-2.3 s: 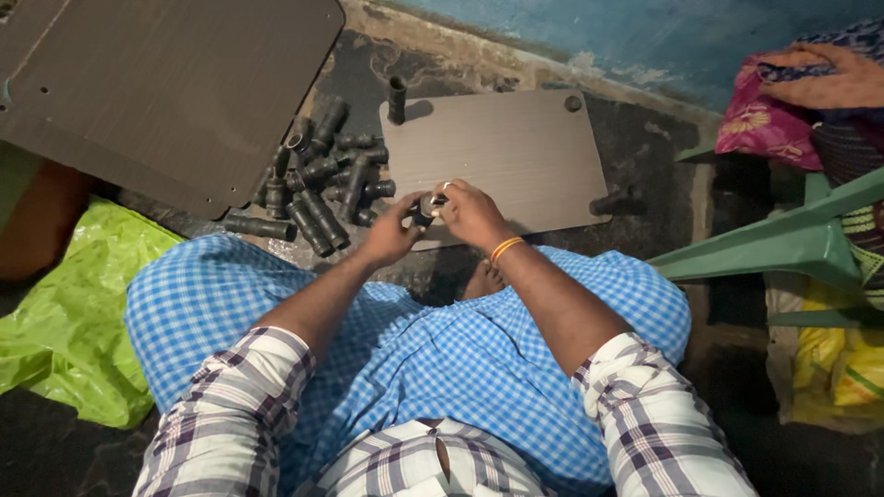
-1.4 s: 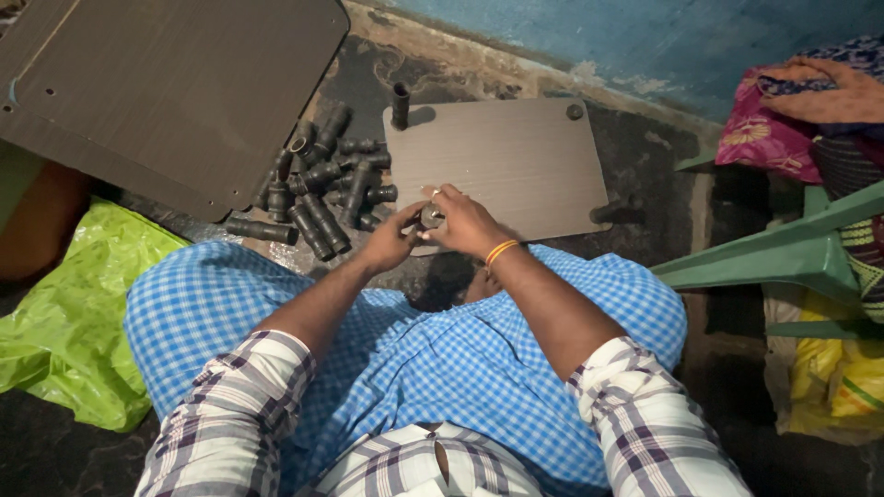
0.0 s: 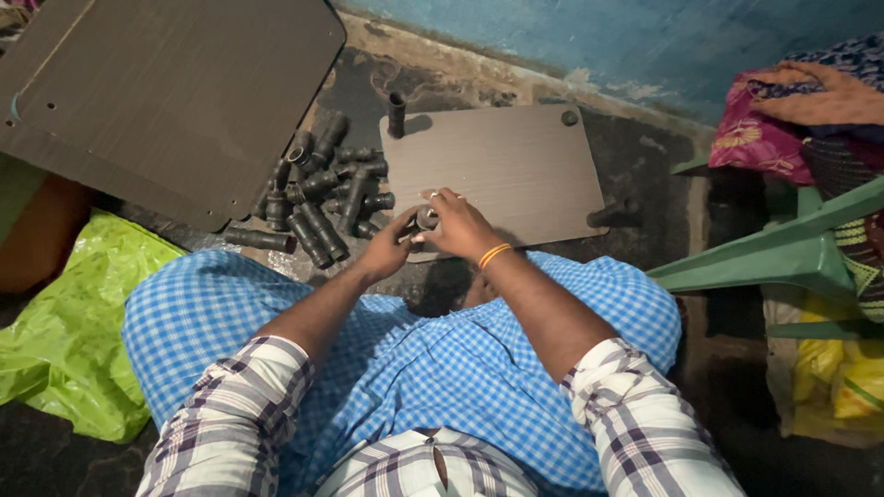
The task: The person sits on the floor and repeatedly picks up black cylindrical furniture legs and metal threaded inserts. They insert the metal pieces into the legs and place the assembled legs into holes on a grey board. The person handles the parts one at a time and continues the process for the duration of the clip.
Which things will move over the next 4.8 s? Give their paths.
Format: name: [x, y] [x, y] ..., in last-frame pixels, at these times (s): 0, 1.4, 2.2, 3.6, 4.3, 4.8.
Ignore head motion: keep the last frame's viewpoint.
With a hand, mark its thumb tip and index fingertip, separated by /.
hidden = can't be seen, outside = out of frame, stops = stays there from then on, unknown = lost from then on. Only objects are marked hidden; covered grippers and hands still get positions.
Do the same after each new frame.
left hand: [409, 242]/[417, 207] [428, 227]/[420, 204] [428, 237]/[417, 211] [428, 239]/[423, 204] [422, 240]/[418, 220] [428, 245]/[418, 222]

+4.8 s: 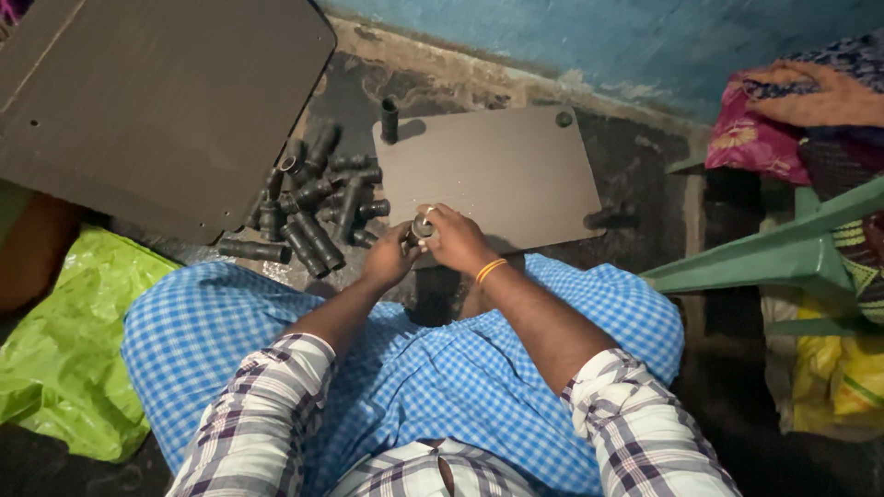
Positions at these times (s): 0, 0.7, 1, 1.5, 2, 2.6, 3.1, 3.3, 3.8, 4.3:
black cylindrical leg: [320, 242] [320, 242] [320, 242] [320, 242] [320, 242] [320, 242] [315, 225] [316, 222] [318, 218] [328, 196]
left hand: [423, 251]/[412, 227] [363, 236]/[353, 224] [302, 241]/[292, 241] [355, 272]/[331, 258] [314, 256]/[276, 242] [306, 239]/[280, 236] [326, 224]/[299, 207] [329, 216]/[309, 199] [326, 222]/[316, 211] [324, 227]/[305, 204]
right hand: [428, 244]/[419, 210] [434, 237]/[427, 218] stops

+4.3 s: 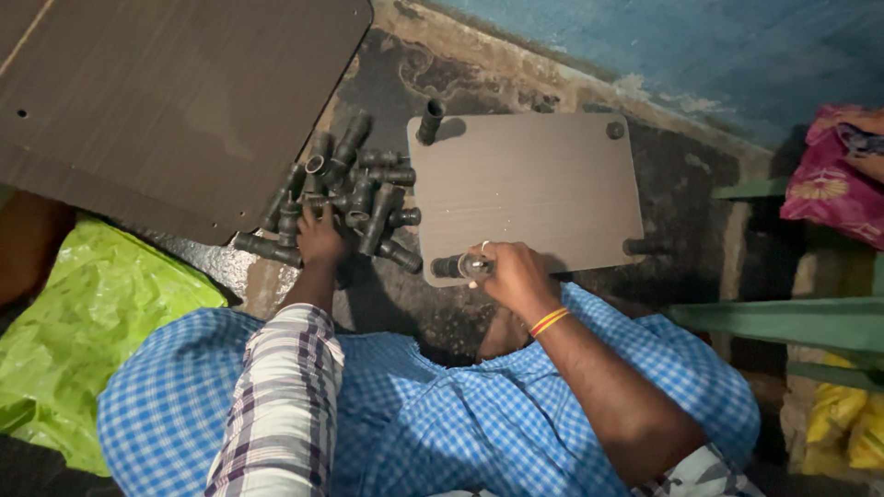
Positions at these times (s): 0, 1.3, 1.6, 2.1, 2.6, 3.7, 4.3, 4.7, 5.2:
black leg with metal stud: [467, 266] [468, 267] [468, 268] [469, 268] [466, 263] [467, 264] [476, 265] [491, 264] [460, 252]
black leg with metal stud: [351, 141] [351, 141] [351, 141] [351, 141] [352, 144] [335, 136] [435, 209] [525, 217] [495, 306]
black cylindrical leg: [358, 207] [347, 193] [345, 203] [346, 222] hidden [338, 226] stops
left hand: [345, 230]/[326, 204] [337, 222]/[318, 213] [327, 215]/[329, 222] [324, 229]/[313, 234] [352, 200]/[342, 178] [326, 134]/[315, 128] [417, 167]/[409, 179] [508, 178]/[503, 166] [481, 237]/[470, 206]
right hand: [481, 277]/[471, 251] [479, 278]/[474, 251] [481, 278]/[472, 253] [480, 277]/[473, 251] [474, 274]/[468, 249] [478, 272]/[470, 249] [470, 255]/[485, 205] [517, 219]/[516, 200] [526, 231]/[539, 222]

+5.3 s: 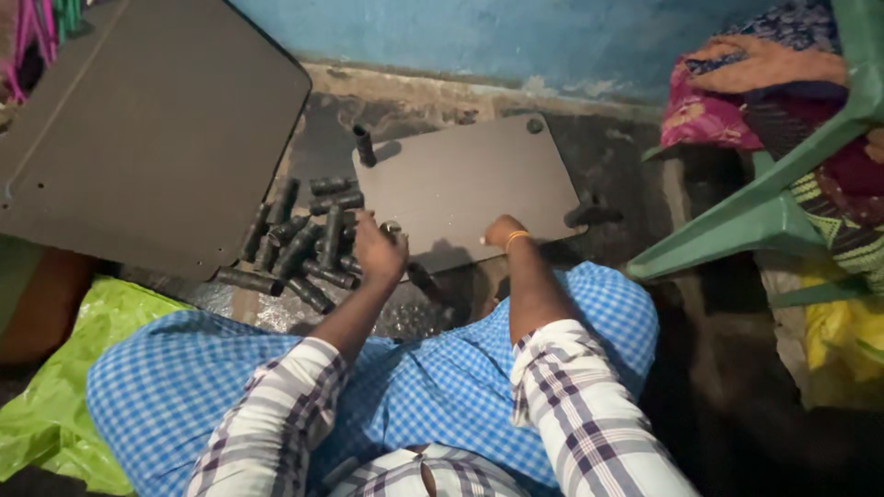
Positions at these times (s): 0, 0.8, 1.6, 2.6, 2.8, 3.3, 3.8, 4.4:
small grey board: [470, 191] [470, 191] [458, 187] [449, 177] [461, 183] stops
black leg with metal stud: [389, 236] [379, 229] [396, 229] [346, 199] [352, 204] [365, 220] stops
black leg with metal stud: [425, 283] [417, 257] [452, 116] [460, 167] [464, 172] [488, 194] [503, 130] [527, 161]
left hand: [405, 237]/[377, 213] [396, 244]/[386, 223] [416, 240]/[397, 228] [365, 215]/[347, 202] [370, 234]/[344, 214] [262, 266]/[253, 266] [323, 138]/[323, 134] [455, 275]/[448, 235]
right hand: [483, 245]/[493, 237] [413, 270]/[419, 276] [480, 152]/[494, 148] [484, 205]/[496, 185] [481, 203]/[494, 181] [482, 199]/[494, 175] [480, 137]/[502, 106] [505, 155]/[519, 129]

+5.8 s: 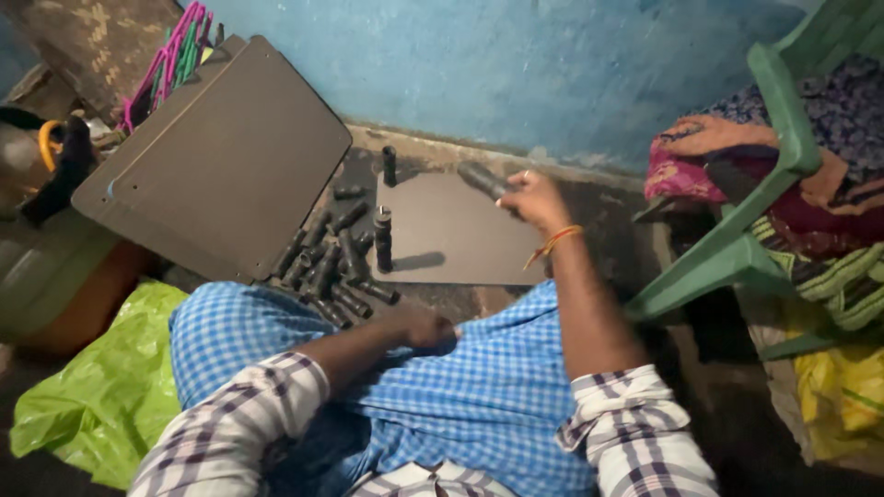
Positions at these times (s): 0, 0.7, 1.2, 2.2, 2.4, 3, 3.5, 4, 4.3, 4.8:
black leg with metal stud: [488, 182] [463, 221] [444, 207] [395, 153] [388, 153] [384, 154] stops
left hand: [453, 330]/[443, 327] [398, 370]/[396, 356] [365, 185]/[364, 189] [362, 189]/[363, 186] [363, 187]/[364, 183] [372, 167]/[371, 154] [380, 169]/[377, 146] stops
right hand: [501, 203]/[508, 182] [476, 236]/[487, 217] [462, 214]/[469, 202] [411, 152]/[402, 137] [403, 146]/[398, 136] [390, 140]/[382, 135] [372, 146]/[383, 133] [379, 147]/[377, 131] [370, 144]/[378, 123] [382, 146]/[382, 132]

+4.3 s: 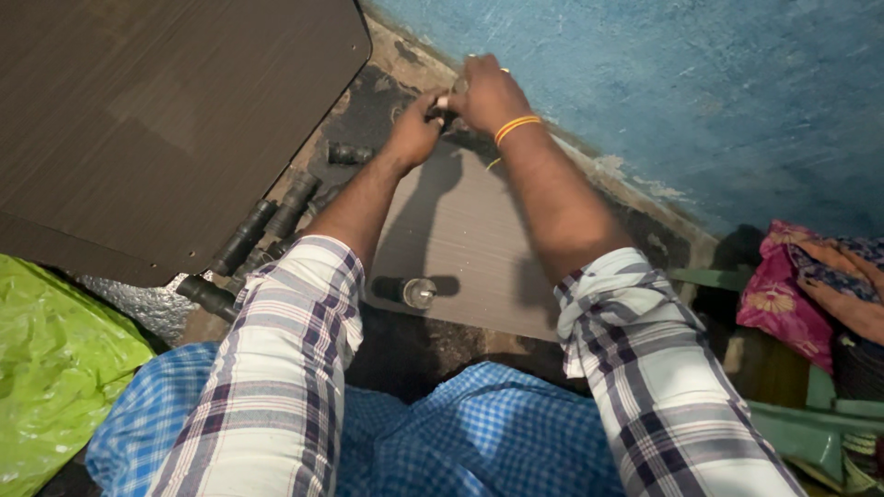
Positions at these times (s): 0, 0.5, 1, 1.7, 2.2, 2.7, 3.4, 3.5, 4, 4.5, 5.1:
small grey board: [478, 246] [478, 246] [478, 246] [478, 246] [478, 246] [478, 246] [478, 246] [487, 246] [494, 241] [508, 239] [565, 262]
black leg with metal stud: [447, 105] [449, 108] [450, 108] [455, 107] [449, 113] [447, 111] [472, 98] [477, 92] [491, 73] [503, 82] [523, 109]
left hand: [442, 123]/[444, 90] [441, 127]/[447, 95] [439, 132]/[444, 102] [438, 134]/[444, 103] [436, 137]/[441, 106] [432, 140]/[438, 109] [463, 119]/[448, 79] [473, 116]/[454, 73] [463, 85]/[461, 78] [466, 88]/[464, 79] [324, 169]/[311, 165]
right hand: [446, 98]/[469, 66] [460, 105]/[466, 79] [463, 96]/[471, 78] [453, 116]/[477, 86] [452, 102]/[474, 77] [467, 103]/[470, 87] [518, 244]/[538, 180] [534, 293]/[550, 248] [560, 341]/[557, 287] [561, 351]/[553, 297] [543, 356]/[543, 304]

